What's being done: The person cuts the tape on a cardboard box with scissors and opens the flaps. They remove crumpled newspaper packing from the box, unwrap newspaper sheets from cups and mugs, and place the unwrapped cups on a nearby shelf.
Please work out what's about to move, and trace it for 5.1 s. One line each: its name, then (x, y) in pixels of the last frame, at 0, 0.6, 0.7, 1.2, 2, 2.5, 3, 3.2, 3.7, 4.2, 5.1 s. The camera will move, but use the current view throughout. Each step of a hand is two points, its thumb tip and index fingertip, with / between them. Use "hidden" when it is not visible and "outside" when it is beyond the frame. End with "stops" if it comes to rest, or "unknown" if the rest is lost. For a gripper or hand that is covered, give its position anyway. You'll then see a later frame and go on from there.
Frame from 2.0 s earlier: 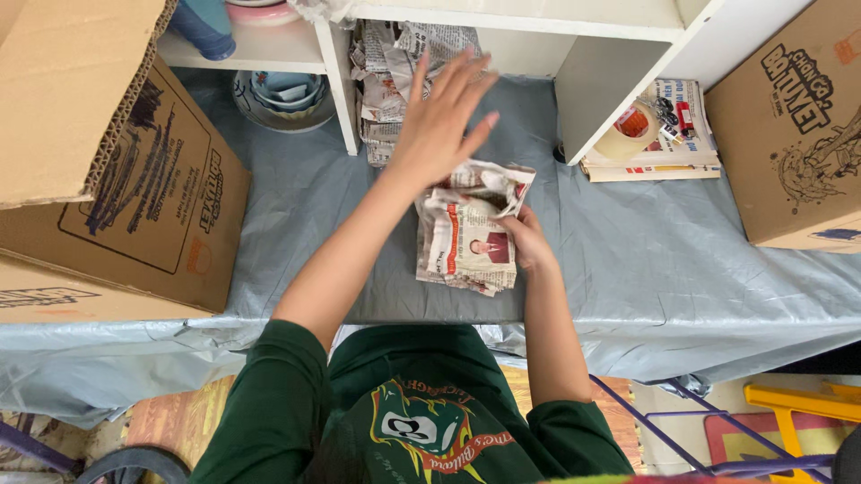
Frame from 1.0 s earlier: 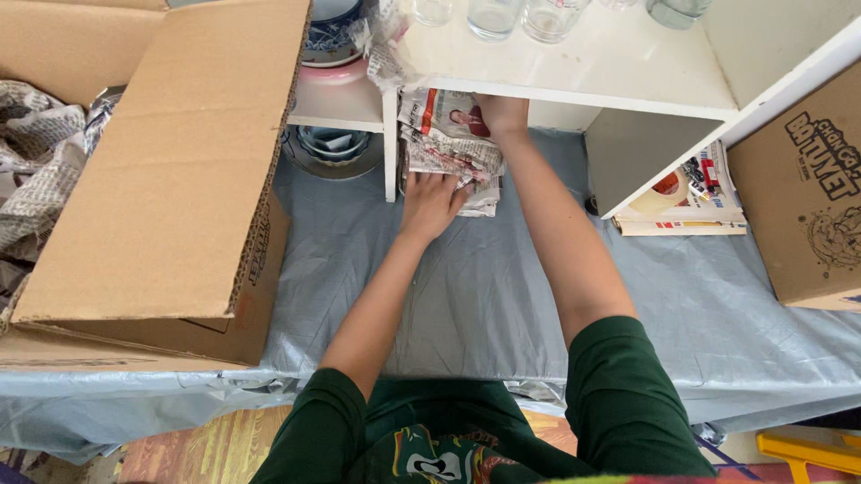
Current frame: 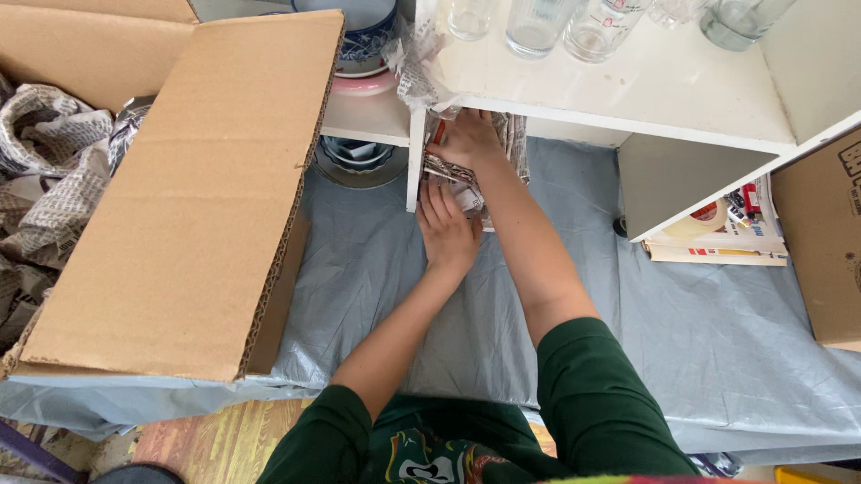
folded newspaper bundle with portrait photo: (455, 151) (463, 152) (466, 152) (478, 143) (485, 127) stops
open cardboard box: (141, 222) (141, 222) (141, 222) (141, 222) (141, 222) (141, 222) (60, 187) (55, 173) (42, 164) (39, 214) (118, 289)
newspaper wrapping sheet: hidden hidden hidden hidden hidden outside outside outside outside (12, 33) (483, 303)
left hand: (480, 219)/(446, 176) (491, 214)/(466, 172) (490, 210)/(463, 168) (488, 200)/(466, 157) (480, 200)/(465, 171) (333, 441)/(300, 395) outside (13, 245)/outside (26, 247)/(14, 233) outside (468, 326)/(465, 300)
right hand: (422, 151)/(431, 101) (439, 118)/(449, 93) (429, 130)/(441, 102) (531, 129)/(535, 105) (584, 155)/(577, 124) (494, 227)/(497, 149) (175, 328)/(118, 222) (114, 181)/(139, 144) (25, 102)/outside outside (496, 280)/(489, 264)

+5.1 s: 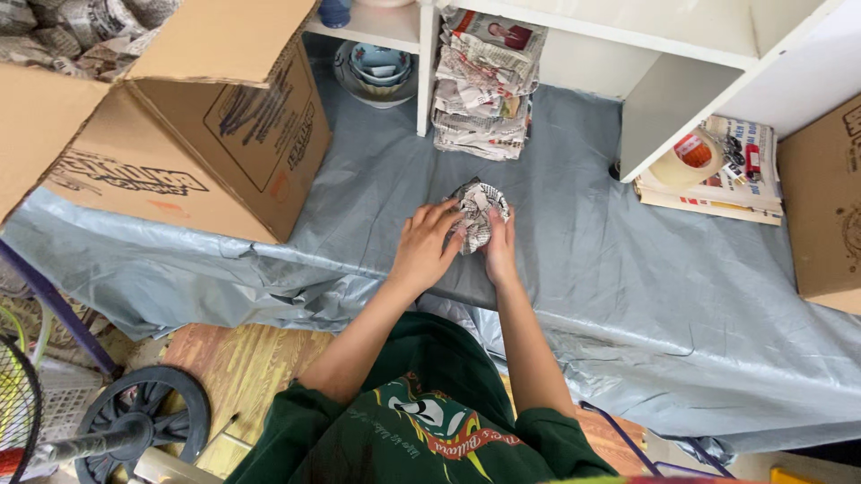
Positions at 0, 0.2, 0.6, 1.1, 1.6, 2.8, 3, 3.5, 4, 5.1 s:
newspaper wrapping sheet: (476, 215) (487, 211) (484, 217) (466, 214) (463, 235) (486, 231) (465, 209) (464, 196) (480, 204) (467, 197)
small white patterned cup: hidden hidden hidden hidden hidden hidden hidden (490, 223) (486, 226) (370, 170)
left hand: (461, 235)/(460, 212) (473, 226)/(464, 202) (468, 225)/(462, 213) (431, 204)/(433, 199) (426, 239)/(429, 233) (421, 232)/(421, 218) (379, 207)/(378, 194) (369, 195)/(364, 187) (435, 240)/(428, 216) (453, 241)/(446, 210)
right hand: (494, 208)/(491, 198) (493, 212)/(496, 200) (483, 218)/(493, 201) (496, 224)/(497, 203) (485, 222)/(480, 213) (555, 253)/(554, 247) (582, 257)/(575, 258) (582, 237)/(577, 222) (470, 253)/(487, 218) (372, 197)/(366, 161)

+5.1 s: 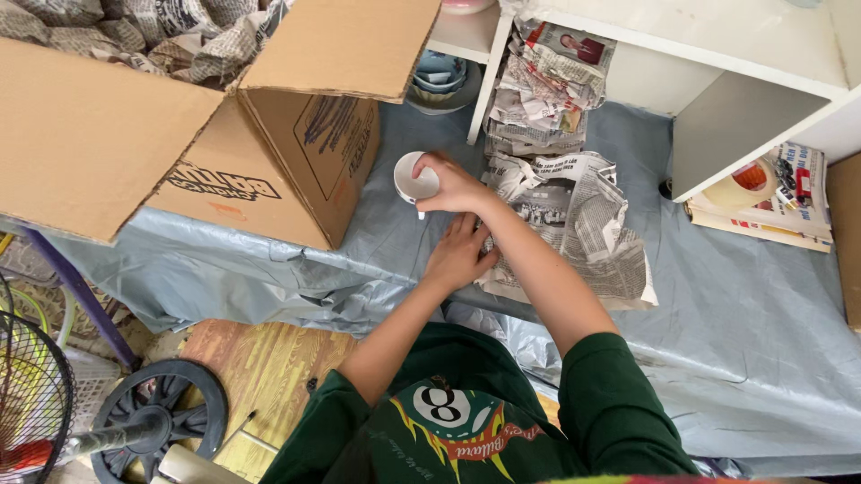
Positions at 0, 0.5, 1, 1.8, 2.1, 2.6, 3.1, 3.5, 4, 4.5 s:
newspaper wrapping sheet: (565, 226) (556, 221) (552, 205) (552, 205) (552, 205) (552, 205) (552, 205) (569, 214) (586, 239) (621, 252)
left hand: (497, 255)/(491, 223) (496, 257)/(488, 224) (492, 254)/(496, 221) (502, 248)/(500, 215) (502, 248)/(501, 214) (501, 248)/(501, 215) (498, 249)/(498, 213) (491, 239)/(470, 183) (460, 252)/(451, 214) (494, 264)/(468, 226)
right hand: (418, 206)/(415, 170) (412, 195)/(438, 180) (424, 203)/(432, 200) outside unknown

